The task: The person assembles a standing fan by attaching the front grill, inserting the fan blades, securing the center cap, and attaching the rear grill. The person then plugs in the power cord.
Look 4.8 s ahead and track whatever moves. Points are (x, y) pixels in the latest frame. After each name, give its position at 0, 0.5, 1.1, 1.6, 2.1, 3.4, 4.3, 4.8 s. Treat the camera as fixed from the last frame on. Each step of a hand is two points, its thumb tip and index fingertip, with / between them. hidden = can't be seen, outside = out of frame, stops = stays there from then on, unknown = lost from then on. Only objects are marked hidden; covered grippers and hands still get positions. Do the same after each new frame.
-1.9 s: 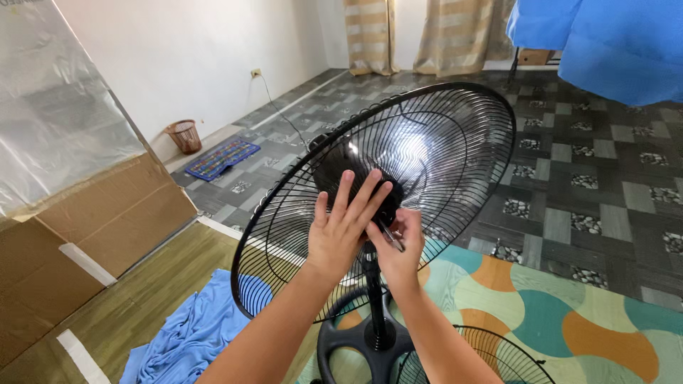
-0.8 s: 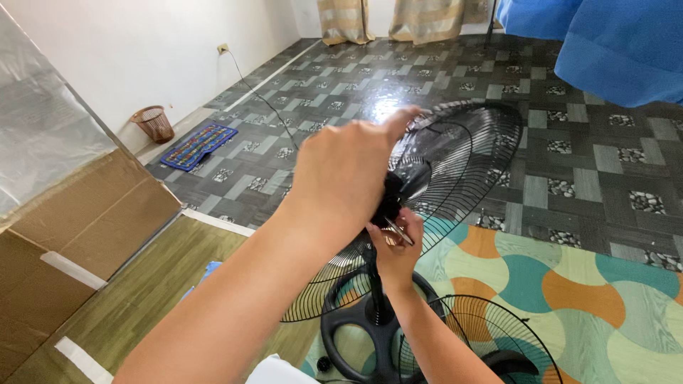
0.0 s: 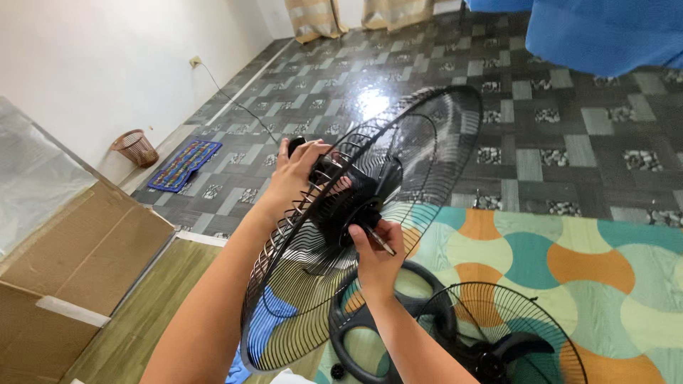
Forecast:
black wire rear fan grill: (361, 213) (361, 215) (361, 215) (356, 213) (339, 207) (348, 215) (350, 222) (346, 217)
black plastic grill lock nut: (366, 222) (364, 225) (367, 224) (363, 229) (354, 227) (357, 227) (354, 233) (350, 227)
left hand: (339, 184)/(329, 149) (337, 188)/(333, 148) (339, 190)/(329, 153) (340, 192)/(328, 155) (335, 193)/(328, 162) (238, 275)/(217, 236) (240, 276)/(224, 246) (227, 279)/(209, 254)
right hand: (354, 227)/(370, 226) (352, 242)/(376, 212) (352, 232)/(377, 207) (348, 242)/(368, 212) (340, 239)/(361, 211) (340, 239)/(366, 210) (344, 246)/(364, 221) (338, 239)/(357, 212)

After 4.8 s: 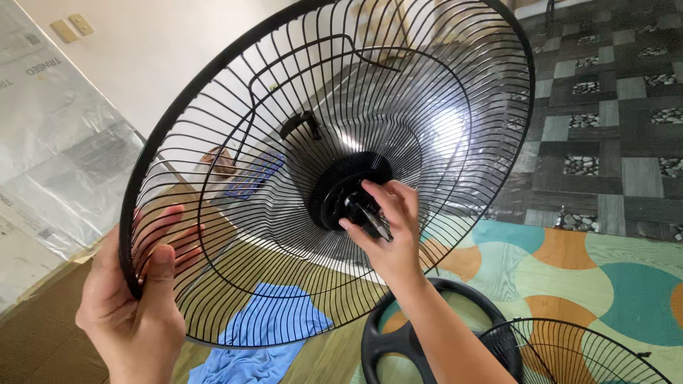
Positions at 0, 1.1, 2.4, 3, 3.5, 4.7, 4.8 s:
black wire rear fan grill: (341, 181) (330, 188) (323, 187) (325, 193) stops
left hand: (163, 242)/(136, 204) (156, 241)/(136, 212) (157, 243)/(134, 209) (153, 239)/(132, 205) (151, 241)/(126, 207) stops
right hand: (344, 221)/(365, 182) (336, 222)/(372, 195) (355, 229)/(349, 186) (342, 216)/(377, 195) (340, 223)/(377, 195) (358, 230)/(353, 207) (341, 228)/(374, 194)

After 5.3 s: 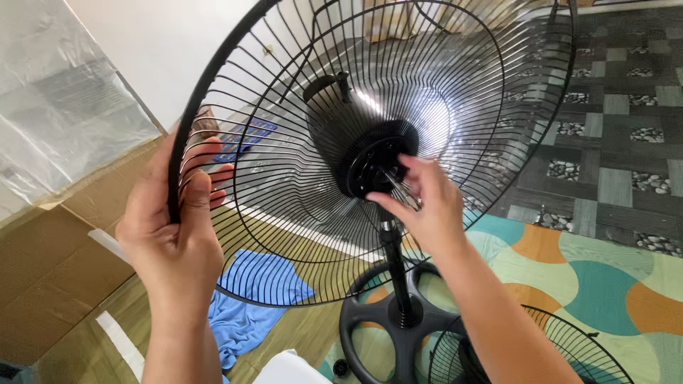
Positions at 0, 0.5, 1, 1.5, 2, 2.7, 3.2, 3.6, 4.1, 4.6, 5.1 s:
black wire rear fan grill: (374, 153) (371, 152) (375, 151) (375, 156) (386, 161) (399, 172) (402, 175) (398, 175) (371, 138) stops
black plastic grill lock nut: (383, 171) (381, 171) (384, 170) (383, 172) (394, 189) (395, 187) (401, 192) (405, 190) (391, 160) stops
left hand: (202, 172)/(183, 128) (196, 171)/(177, 129) (205, 178)/(186, 132) (208, 179)/(194, 132) (264, 243)/(240, 183) (386, 135)/(378, 109) (386, 139)/(374, 98) (376, 139)/(358, 91) (336, 306)/(335, 294) outside/(495, 375) outside
right hand: (373, 198)/(405, 159) (371, 195)/(399, 160) (368, 186)/(403, 161) (373, 195)/(387, 160) (377, 219)/(416, 177) (382, 200)/(411, 172) (395, 194)/(421, 193) (399, 187)/(425, 185) (517, 271)/(527, 265) (555, 383)/(568, 382) outside

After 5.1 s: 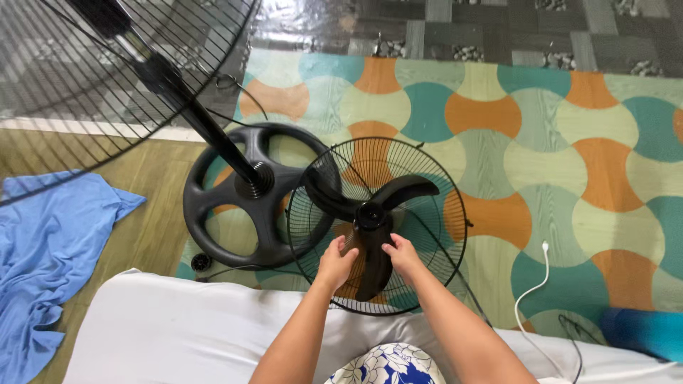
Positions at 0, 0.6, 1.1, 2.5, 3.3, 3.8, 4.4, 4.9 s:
black three-blade fan propeller: (370, 217) (322, 120) outside outside outside outside outside outside
left hand: (355, 251)/(342, 237) (316, 181)/(293, 131) outside outside outside outside unknown
right hand: (382, 245)/(378, 238) (321, 172)/(337, 94) (91, 53)/outside outside outside outside outside outside

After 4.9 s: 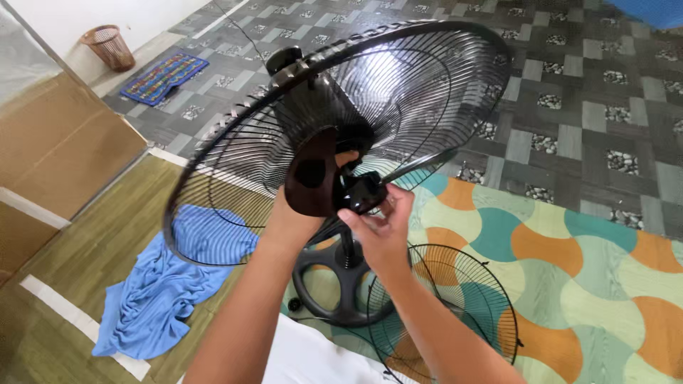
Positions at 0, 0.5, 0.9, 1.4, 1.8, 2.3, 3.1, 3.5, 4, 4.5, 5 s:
black three-blade fan propeller: (361, 191) (369, 193) (372, 217) (369, 192) (366, 188) (360, 193) hidden hidden hidden hidden hidden
small black round blade cap: (295, 305) (295, 305) (295, 305) (295, 305) (295, 305) (295, 305) hidden hidden hidden (287, 275) (268, 264)
left hand: (341, 180)/(349, 151) (337, 186)/(341, 162) (337, 192)/(351, 164) (336, 188)/(343, 164) (338, 225)/(338, 175) (363, 221)/(337, 177) (297, 264)/(291, 251) (265, 282)/(252, 266) (268, 277)/(257, 271) (266, 279)/(257, 274) (258, 275)/(253, 266)
right hand: (345, 214)/(381, 187) (360, 207)/(386, 194) (353, 236)/(395, 206) (355, 204)/(384, 188) (357, 190)/(380, 184) (371, 202)/(367, 210) (304, 238)/(301, 242) (274, 272)/(275, 274) (285, 294)/(288, 290) (284, 270)/(280, 270) (266, 254)/(263, 262)

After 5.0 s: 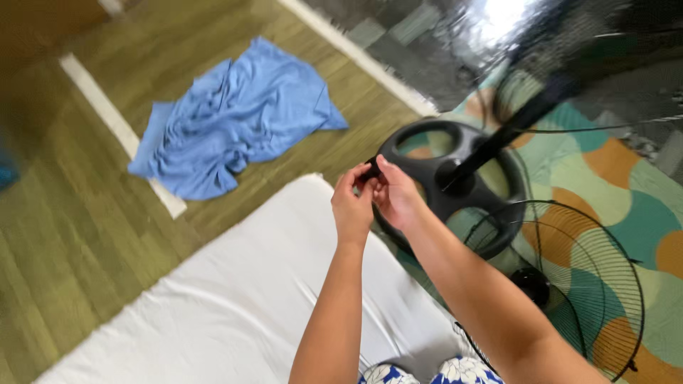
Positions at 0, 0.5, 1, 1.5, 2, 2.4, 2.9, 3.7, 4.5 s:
small black round blade cap: (371, 169) (602, 215) outside hidden hidden hidden hidden hidden hidden
left hand: (372, 179)/(367, 164) (552, 216)/(554, 193) outside unknown
right hand: (383, 155)/(371, 164) (583, 190)/(571, 177) outside outside outside outside outside outside outside

